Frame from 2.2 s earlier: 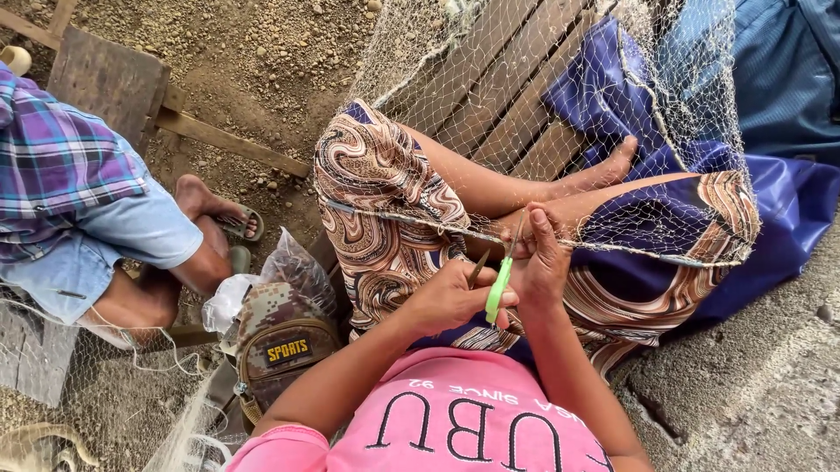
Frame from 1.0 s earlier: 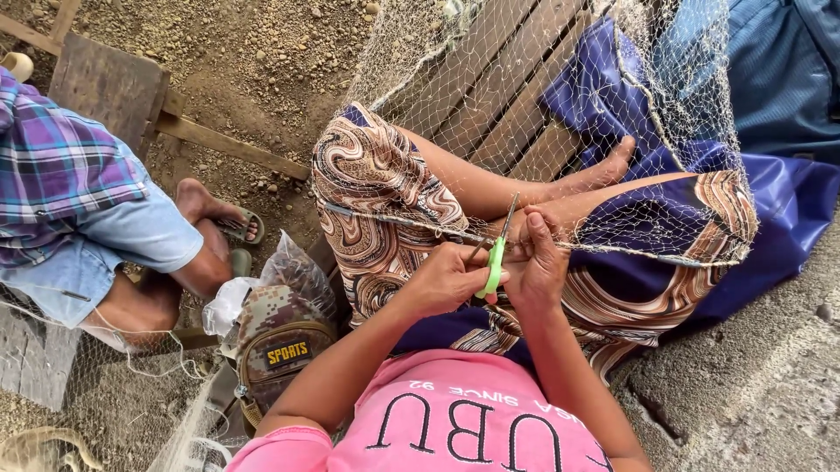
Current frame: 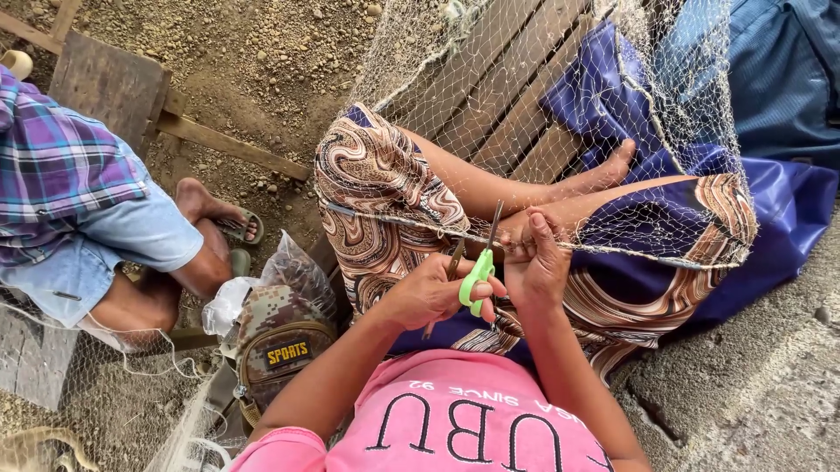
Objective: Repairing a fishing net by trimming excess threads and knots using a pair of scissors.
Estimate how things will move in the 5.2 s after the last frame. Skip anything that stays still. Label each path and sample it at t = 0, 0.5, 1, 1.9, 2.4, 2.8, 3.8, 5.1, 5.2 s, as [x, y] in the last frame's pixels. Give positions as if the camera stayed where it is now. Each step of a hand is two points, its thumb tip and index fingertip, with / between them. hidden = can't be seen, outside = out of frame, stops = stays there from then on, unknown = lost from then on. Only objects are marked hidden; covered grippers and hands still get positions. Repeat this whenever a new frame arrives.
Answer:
green-handled scissors: [486, 257] [497, 250] [503, 241] [499, 240] [477, 250] [481, 250] [468, 235] [471, 199] [472, 199]
wooden netting needle: [445, 286] [458, 302] [469, 297] [467, 295] [439, 291] [437, 289] [435, 279] [449, 223] [449, 223]
left hand: [495, 290]/[502, 293] [490, 263]/[522, 282] [496, 252]/[528, 266] [496, 255]/[521, 267] [485, 276]/[498, 283] [486, 278]/[494, 293] [477, 252]/[488, 264] [483, 222]/[477, 227] [486, 223]/[477, 226]

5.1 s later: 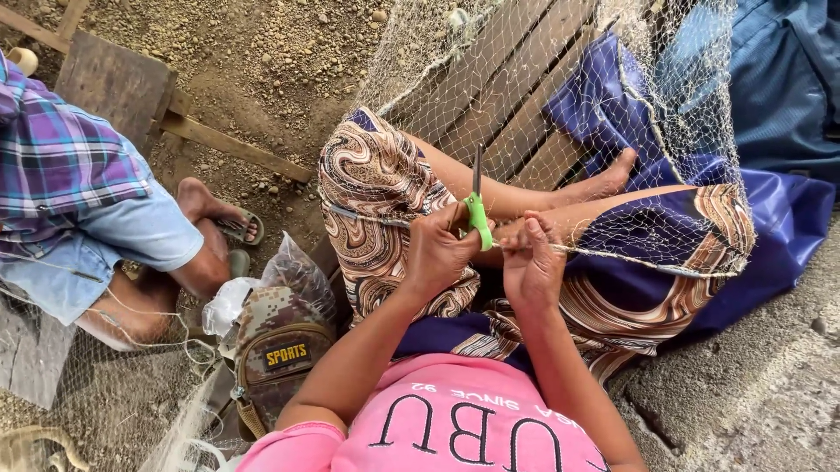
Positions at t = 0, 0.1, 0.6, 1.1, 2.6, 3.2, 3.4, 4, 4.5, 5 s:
green-handled scissors: [475, 202] [477, 202] [481, 206] [450, 238] [441, 204] [431, 220] [442, 234] [477, 261] [474, 248] [478, 258]
wooden netting needle: [453, 226] [453, 226] [460, 230] [428, 249] [438, 233] [425, 238] [419, 240] [439, 273] [434, 265] [432, 279]
left hand: [487, 225]/[481, 230] [489, 226]/[481, 229] [485, 232]/[479, 237] [442, 266]/[445, 254] [421, 224]/[418, 237] [437, 246]/[438, 254] [445, 261]/[443, 271] [483, 284]/[478, 301] [482, 266]/[480, 285] [484, 276]/[481, 298]
right hand: [530, 220]/[530, 212] [527, 223]/[533, 211] [506, 202]/[495, 202] [495, 206]/[494, 203] [457, 265]/[465, 281] [522, 222]/[516, 233] [521, 225]/[518, 223] stops

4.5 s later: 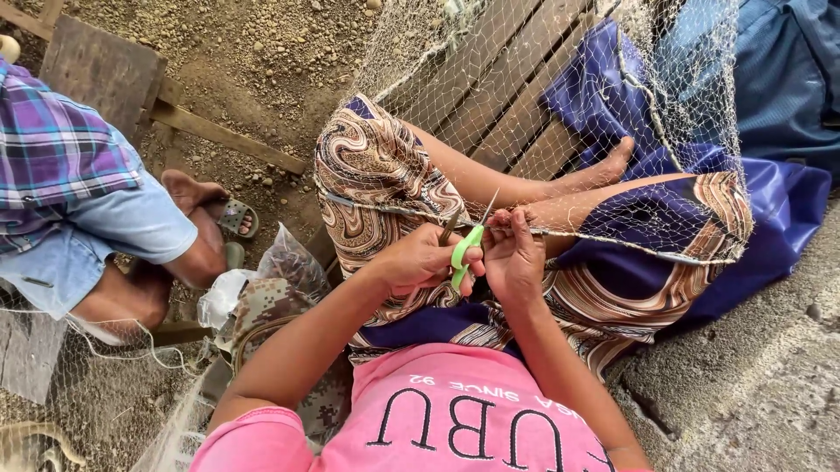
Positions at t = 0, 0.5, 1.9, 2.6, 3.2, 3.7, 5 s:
green-handled scissors: [475, 235] [479, 245] [479, 247] [477, 229] [481, 190] [505, 201] [481, 162]
wooden netting needle: [434, 252] [433, 266] [433, 285] [438, 268] hidden hidden [446, 166]
left hand: [484, 253]/[481, 272] [485, 263]/[482, 285] [479, 260]/[481, 280] [482, 242]/[488, 261] [473, 217]/[476, 211] [488, 218]/[496, 203] [490, 193]/[492, 184]

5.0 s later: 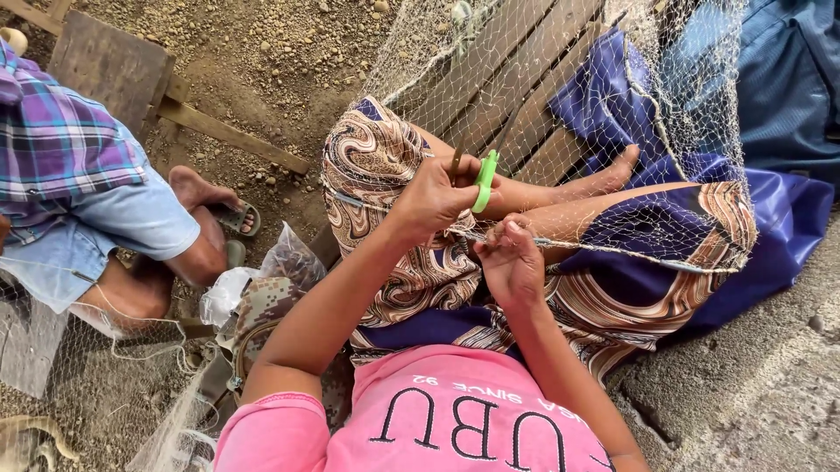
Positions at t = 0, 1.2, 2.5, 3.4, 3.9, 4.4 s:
green-handled scissors: [490, 165] [499, 189] [439, 226] [445, 236] stops
wooden netting needle: [454, 168] [467, 192] [389, 250] [396, 264] stops
left hand: [498, 196]/[499, 187] [487, 213]/[495, 210] [411, 232]/[420, 222] [421, 244]/[429, 236] stops

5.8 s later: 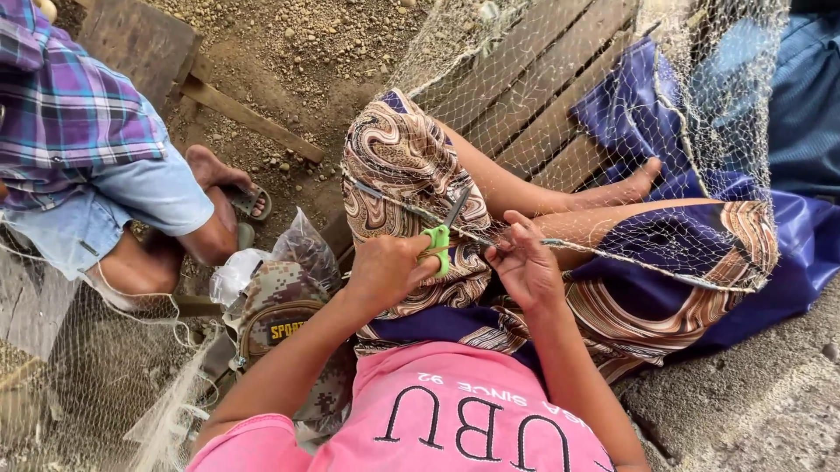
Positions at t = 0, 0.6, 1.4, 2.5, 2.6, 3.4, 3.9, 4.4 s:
green-handled scissors: [442, 235] [459, 260] [478, 261] [479, 269] [480, 268] [477, 262] [479, 256] [479, 265]
left hand: [442, 260]/[422, 257] [453, 281]/[428, 284] [483, 291]/[476, 301] [482, 300]/[472, 310] [472, 296]/[468, 308] [470, 283]/[438, 286] [469, 275]/[448, 278] [471, 287]/[451, 285]

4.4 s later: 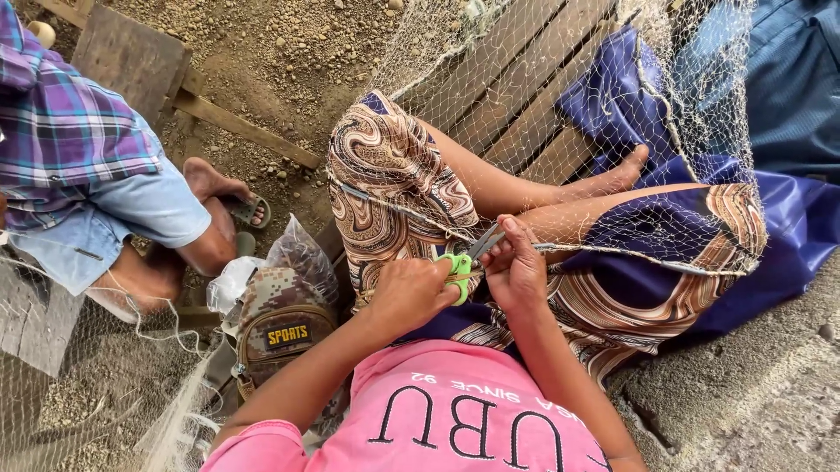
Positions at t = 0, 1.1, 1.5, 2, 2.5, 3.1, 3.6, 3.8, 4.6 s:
green-handled scissors: [463, 264] [462, 249] [474, 281] [481, 270] [482, 264] [478, 257] [468, 259] [469, 264] [477, 273]
wooden netting needle: hidden hidden [448, 281] [456, 276] [458, 272] [451, 266] [441, 264] [441, 268] [453, 281]
left hand: [457, 285]/[438, 284] [460, 272]/[437, 275] [476, 308]/[477, 307] [489, 299]/[485, 306] [476, 290]/[484, 301] [483, 284]/[485, 290] [472, 284]/[475, 286] [472, 286]/[476, 288] [467, 299]/[467, 309]
right hand: [507, 223]/[503, 220] [507, 224]/[504, 221] [510, 225]/[508, 220] [512, 224]/[513, 219] [512, 224]/[513, 221] [515, 223]/[514, 219] [528, 222]/[517, 217] [527, 222]/[516, 217] [512, 230]/[513, 226]

